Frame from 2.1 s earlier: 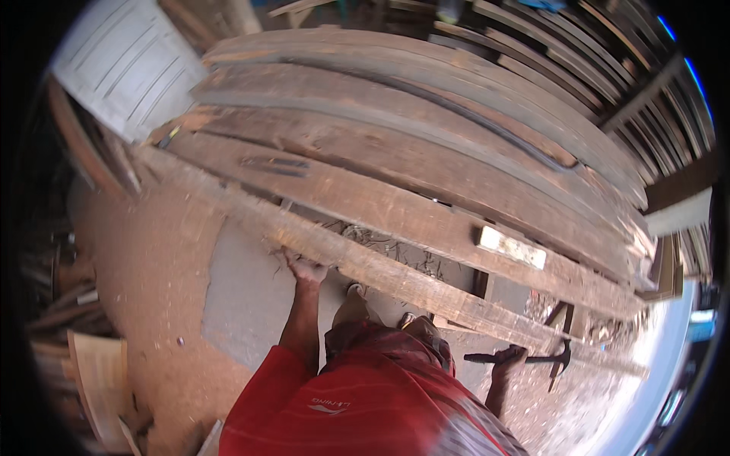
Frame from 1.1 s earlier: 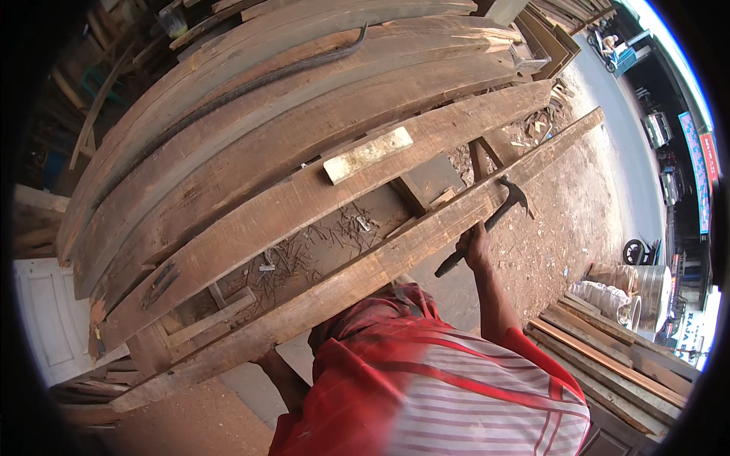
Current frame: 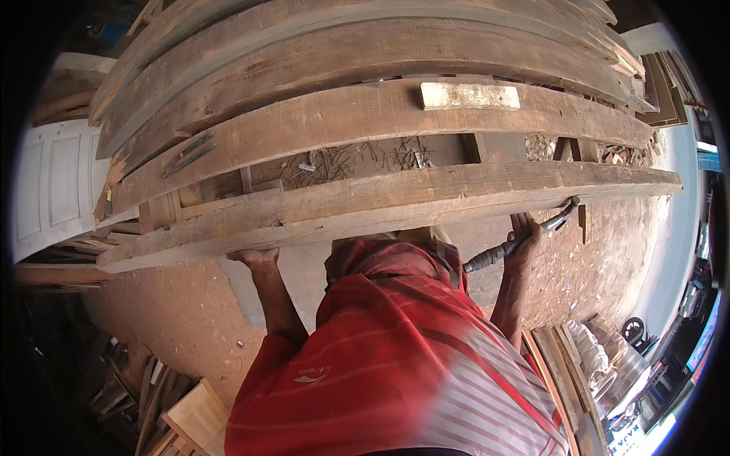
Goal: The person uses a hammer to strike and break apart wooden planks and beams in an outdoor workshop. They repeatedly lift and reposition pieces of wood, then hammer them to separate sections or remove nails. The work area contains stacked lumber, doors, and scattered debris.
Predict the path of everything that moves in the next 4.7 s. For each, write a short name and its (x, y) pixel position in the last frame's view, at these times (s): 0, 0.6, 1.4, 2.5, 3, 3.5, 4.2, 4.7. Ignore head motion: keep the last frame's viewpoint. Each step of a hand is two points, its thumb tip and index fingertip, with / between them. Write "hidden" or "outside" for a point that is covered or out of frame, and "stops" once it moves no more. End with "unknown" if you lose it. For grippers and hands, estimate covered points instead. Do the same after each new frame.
claw hammer with black handle: (527, 237) (547, 188) (467, 136) (381, 95) (349, 168) (370, 198) (360, 203) (319, 210)
long weathered wooden beam: (376, 203) (332, 187) (312, 183) (312, 188) (307, 183) (288, 188) (290, 183) (277, 188)
left hand: (219, 245)/(236, 213) (223, 228)/(255, 217) (210, 190)/(195, 194) (203, 199)/(192, 199) (209, 197)/(199, 195) (210, 195)/(204, 193) stops
right hand: (537, 221)/(524, 209) (567, 176)/(541, 169) (525, 102)/(505, 120) (352, 129)/(362, 118) (341, 188)/(361, 185) (354, 197)/(379, 205) (343, 202)/(369, 207) (300, 201)/(326, 211)

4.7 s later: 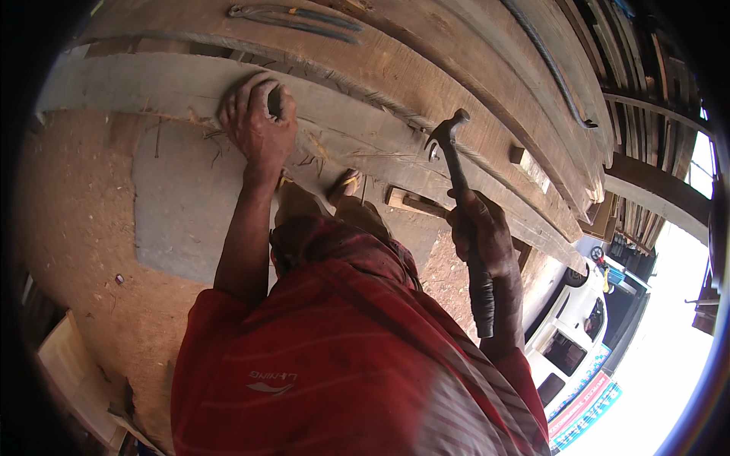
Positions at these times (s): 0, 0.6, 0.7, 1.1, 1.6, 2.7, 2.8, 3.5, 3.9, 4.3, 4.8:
claw hammer with black handle: (465, 205) (454, 207) (457, 213) (539, 188) (479, 196) (459, 215) (461, 215) (463, 203) (468, 206) (465, 205) (465, 212)
left hand: (281, 90)/(277, 82) (284, 93)/(278, 83) (285, 93)/(279, 83) (282, 95)/(277, 85) (284, 92)/(280, 83) (286, 97)/(281, 88) (286, 97)/(281, 89) (287, 93)/(281, 87) (288, 100)/(283, 88) (442, 204)/(474, 173) (481, 226)/(471, 210)
right hand: (468, 191)/(451, 204) (444, 210)/(445, 222) (450, 212)/(448, 228) (507, 204)/(495, 205) (468, 205)/(469, 222) (453, 219)/(459, 227) (450, 220)/(456, 228) (483, 201)/(466, 190) (520, 237)/(473, 205) (514, 220)/(476, 200) (539, 343)/(491, 271)

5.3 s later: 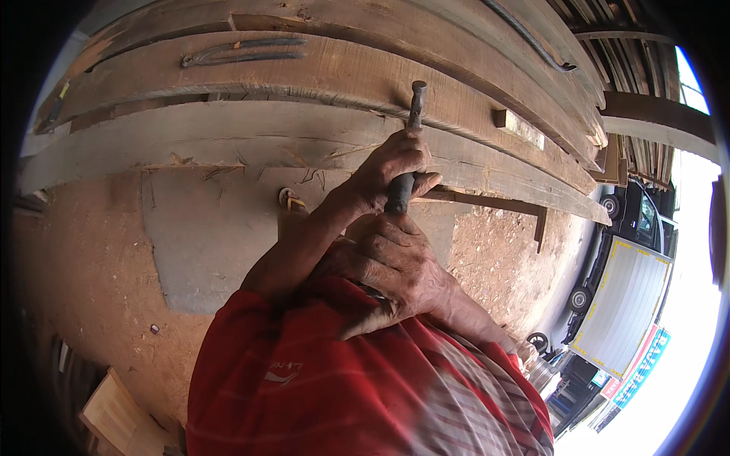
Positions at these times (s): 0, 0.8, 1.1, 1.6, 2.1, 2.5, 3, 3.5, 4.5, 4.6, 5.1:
claw hammer with black handle: (405, 171) (483, 145) (508, 143) (529, 153) (544, 181) (535, 170) (555, 162) (545, 167) (506, 173) (512, 171) (520, 185)
long weathered wooden beam: (371, 139) (355, 135) (365, 145) (353, 147) (346, 142) (412, 153) (425, 153) (402, 149) (357, 135) (343, 131) (316, 116)
left hand: (432, 175)/(422, 170) (262, 101)/(238, 96) (257, 103)/(234, 99) (257, 104)/(238, 101) (286, 98)/(272, 83) (408, 144)/(403, 102) (381, 153)/(375, 111) (365, 145)/(366, 113) (418, 145)/(419, 138) (417, 143)/(417, 133) (403, 162)/(400, 152)
right hand: (340, 320)/(347, 257) (417, 154)/(434, 152) (603, 107)/(577, 133) (591, 139)/(567, 154) (557, 169)/(543, 188) (542, 122)/(531, 148) (554, 142)/(548, 159) (552, 145)/(544, 160) (588, 192)/(578, 204) (593, 188)/(581, 197) (599, 178)/(576, 179)

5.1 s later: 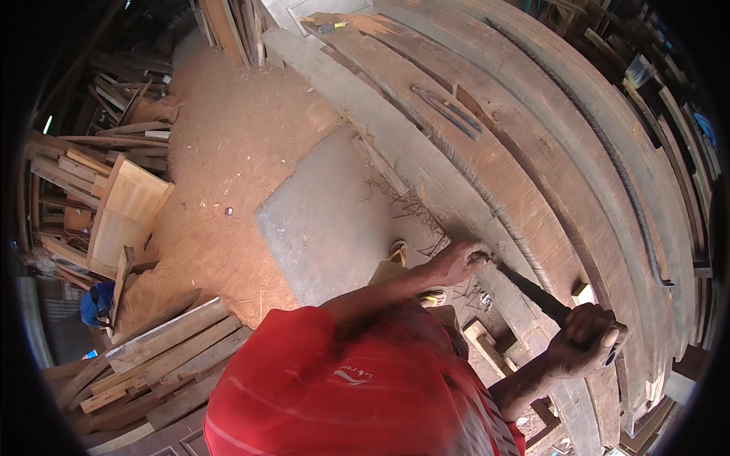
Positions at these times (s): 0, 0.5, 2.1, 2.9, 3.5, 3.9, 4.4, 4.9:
claw hammer with black handle: (541, 299) (509, 236) (320, 47) (286, 36) (300, 31) (269, 28) (260, 23) (253, 18)
long weathered wooden beam: (468, 228) (468, 228) (468, 228) (468, 228) (468, 228) (319, 74) (314, 68) (334, 87)
left hand: (485, 262)/(489, 255) (396, 245)/(395, 242) (276, 194)/(279, 198) (256, 138)/(259, 142) (265, 53)/(267, 55) (288, 35)/(288, 40) (287, 32)/(294, 41) (292, 36)/(300, 45)
right hand: (614, 335)/(594, 331) (555, 218)/(552, 233) (315, 33)/(337, 44) (289, 15)/(303, 20) (309, 19)/(316, 24) (254, 9)/(270, 10) (245, 11)/(261, 13) (244, 14)/(257, 21)

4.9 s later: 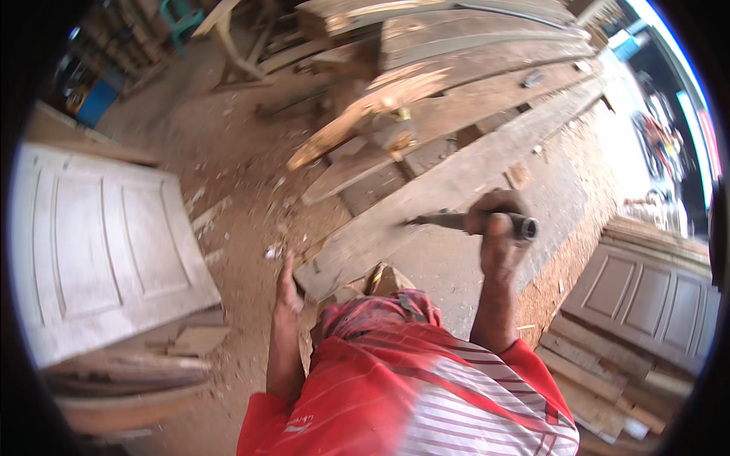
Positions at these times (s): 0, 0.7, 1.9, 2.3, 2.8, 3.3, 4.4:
claw hammer with black handle: (465, 222) (483, 224) (451, 247) (434, 264) (406, 290) (384, 282) (282, 136)
long weathered wooden beam: (485, 160) (505, 143) (481, 129) (442, 155) (442, 155) (442, 155) (441, 163)
left hand: (285, 254)/(301, 247) (280, 258)/(284, 252) (271, 229)/(267, 223) (364, 270)/(354, 245) (375, 306)/(374, 291) (351, 303)/(334, 280) (307, 250)/(276, 223)
right hand: (499, 222)/(483, 204) (468, 233)/(462, 211) (476, 225)/(463, 233) (485, 254)/(464, 251) (447, 293)/(458, 261) (389, 300)/(394, 281) (271, 164)/(296, 156)

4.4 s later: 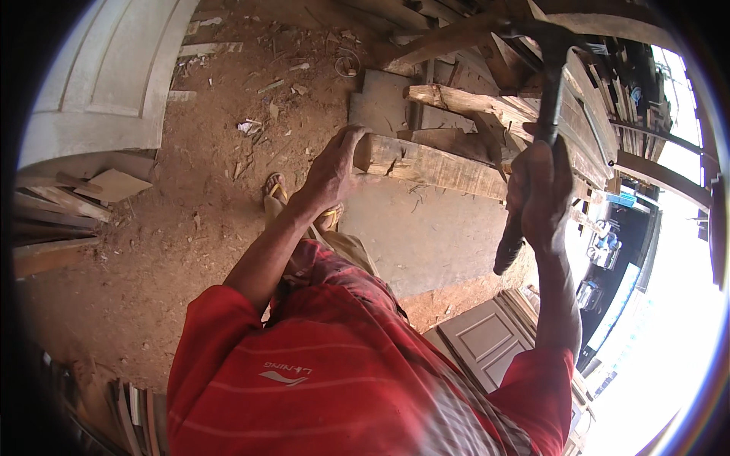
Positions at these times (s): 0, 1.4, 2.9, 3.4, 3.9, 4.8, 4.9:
claw hammer with black handle: (544, 137) (498, 180) (479, 199) (496, 193) (456, 253) (438, 268) (443, 272)
left hand: (370, 175)/(367, 129) (364, 184)/(369, 138) (362, 189)/(371, 146) (364, 189)/(369, 144) (366, 189)/(368, 140) (356, 176)/(343, 128) (355, 175)/(343, 126)
right hand: (527, 145)/(512, 140) (496, 189)/(502, 190) (476, 215)/(487, 211) (482, 202)/(494, 204) (446, 268)/(451, 273) (424, 279)/(422, 283) (431, 281)/(426, 284)

